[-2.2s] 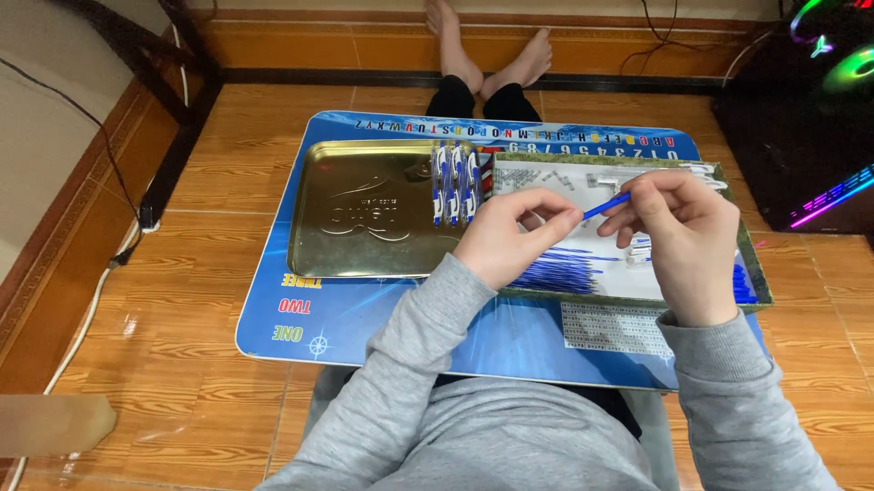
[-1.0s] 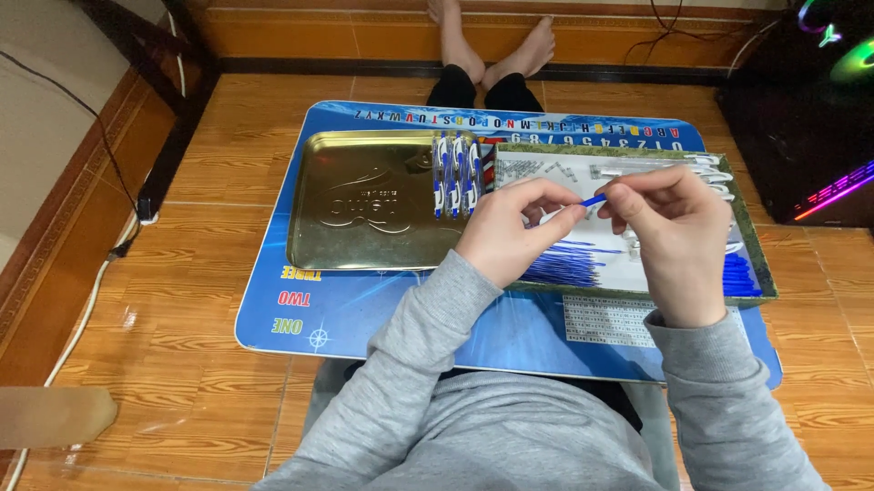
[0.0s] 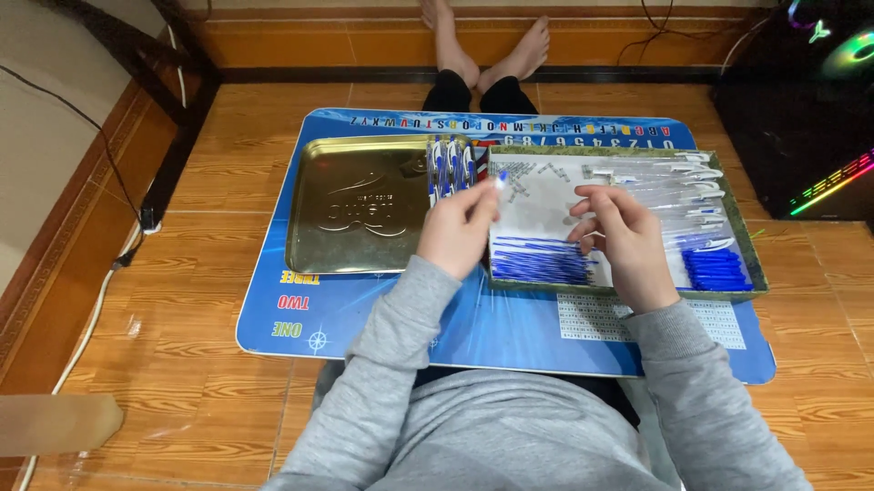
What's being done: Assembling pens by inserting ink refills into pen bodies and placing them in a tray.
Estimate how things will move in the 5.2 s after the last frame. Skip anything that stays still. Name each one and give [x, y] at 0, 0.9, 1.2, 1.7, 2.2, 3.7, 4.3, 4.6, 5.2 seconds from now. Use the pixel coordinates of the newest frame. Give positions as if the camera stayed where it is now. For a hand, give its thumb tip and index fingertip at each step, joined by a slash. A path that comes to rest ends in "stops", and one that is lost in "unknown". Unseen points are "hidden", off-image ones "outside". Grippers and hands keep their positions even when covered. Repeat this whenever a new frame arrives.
clear pen with white clip: [492, 190] [398, 170] [420, 163] [423, 158] [416, 158] [400, 164] stops
clear pen with white clip: hidden hidden hidden hidden [646, 212] [583, 190] [472, 172] [475, 177] [481, 181]
left hand: [495, 196]/[497, 186] [401, 178]/[398, 171] [418, 175]/[417, 168] [434, 179]/[432, 175] [435, 184]/[428, 171] [566, 212]/[566, 184] [466, 173]/[460, 157] [462, 169]/[464, 155] [473, 173]/[472, 160]
right hand: [601, 193]/[578, 191] [595, 206]/[575, 198] [596, 207]/[574, 197] [591, 209]/[574, 200] [637, 233]/[637, 201] [635, 168]/[644, 148] [496, 204]/[498, 191] [498, 195]/[504, 195] [502, 189]/[505, 194]

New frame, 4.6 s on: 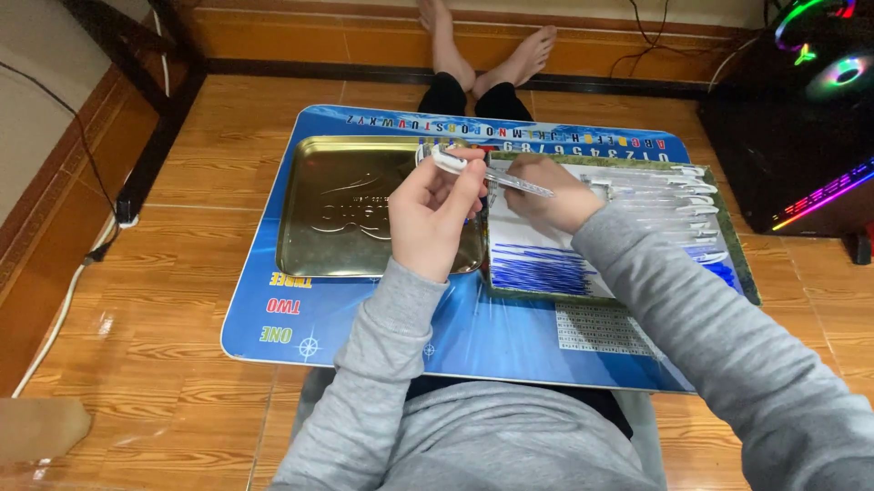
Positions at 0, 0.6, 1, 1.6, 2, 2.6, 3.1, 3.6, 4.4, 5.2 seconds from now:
clear pen with white clip: [492, 175] [498, 179] [493, 169] [497, 176] [502, 179] [478, 181] [517, 212] [508, 204] stops
small metal spring: hidden hidden hidden hidden hidden [519, 173] [554, 193] [541, 183] hidden hidden
left hand: [479, 166]/[481, 152] [490, 171]/[488, 157] [487, 166]/[486, 152] [493, 167]/[493, 154] [499, 173]/[497, 159] [484, 172]/[493, 157] [549, 205]/[550, 192] [541, 198]/[541, 184] [537, 198]/[536, 187] [528, 199]/[531, 187]
right hand: [505, 194]/[510, 194] [508, 188]/[511, 193] [511, 184]/[517, 194] [507, 188]/[514, 194] [506, 184]/[517, 182] [530, 176]/[525, 166] [560, 185]/[555, 169] [549, 184]/[544, 175] [552, 180]/[536, 172] [527, 266]/[531, 261]

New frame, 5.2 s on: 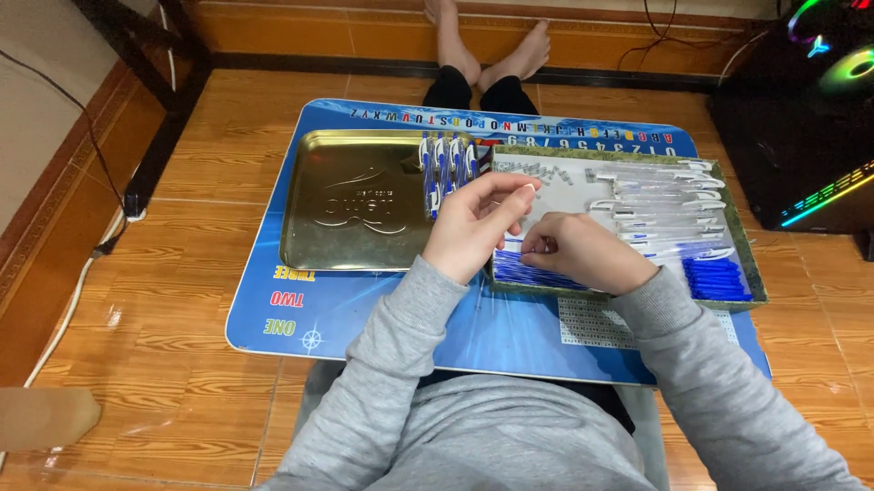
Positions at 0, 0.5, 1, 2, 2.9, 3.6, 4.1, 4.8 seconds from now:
clear pen with white clip: [505, 200] [503, 199] [501, 198] [509, 220] [508, 223] [511, 212] stops
blue ink refill: hidden hidden [525, 252] [584, 222] [603, 183] [523, 205] [518, 211] [521, 213]
left hand: [530, 195]/[534, 183] [530, 195]/[535, 182] [527, 193]/[536, 178] [541, 217]/[544, 206] [540, 221]/[542, 218] [534, 214]/[535, 199] [536, 216]/[539, 206] [543, 218]/[545, 208]
right hand: [530, 263]/[533, 258] [523, 266]/[527, 254] [521, 261]/[526, 256] [576, 219]/[560, 211] [649, 168]/[651, 153] [651, 276]/[654, 273] [670, 289]/[669, 285] [711, 282]/[709, 272]

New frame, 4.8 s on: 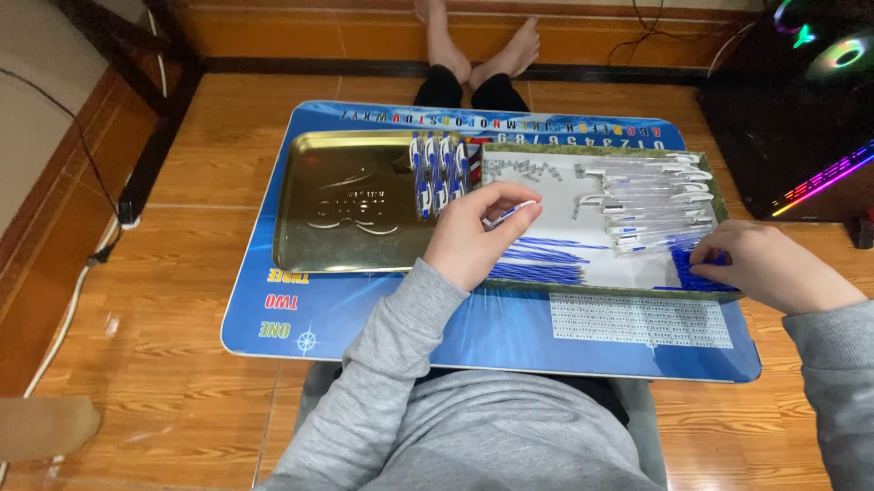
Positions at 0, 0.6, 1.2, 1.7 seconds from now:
clear pen with white clip: [507, 214] [539, 207] [524, 208] [516, 202]
left hand: [533, 215]/[535, 206] [571, 214]/[574, 200] [553, 208]/[558, 195] [540, 200]/[546, 195]
right hand: [704, 274]/[702, 264] [615, 178]/[629, 154] [587, 182]/[596, 163] [562, 203]/[540, 189]

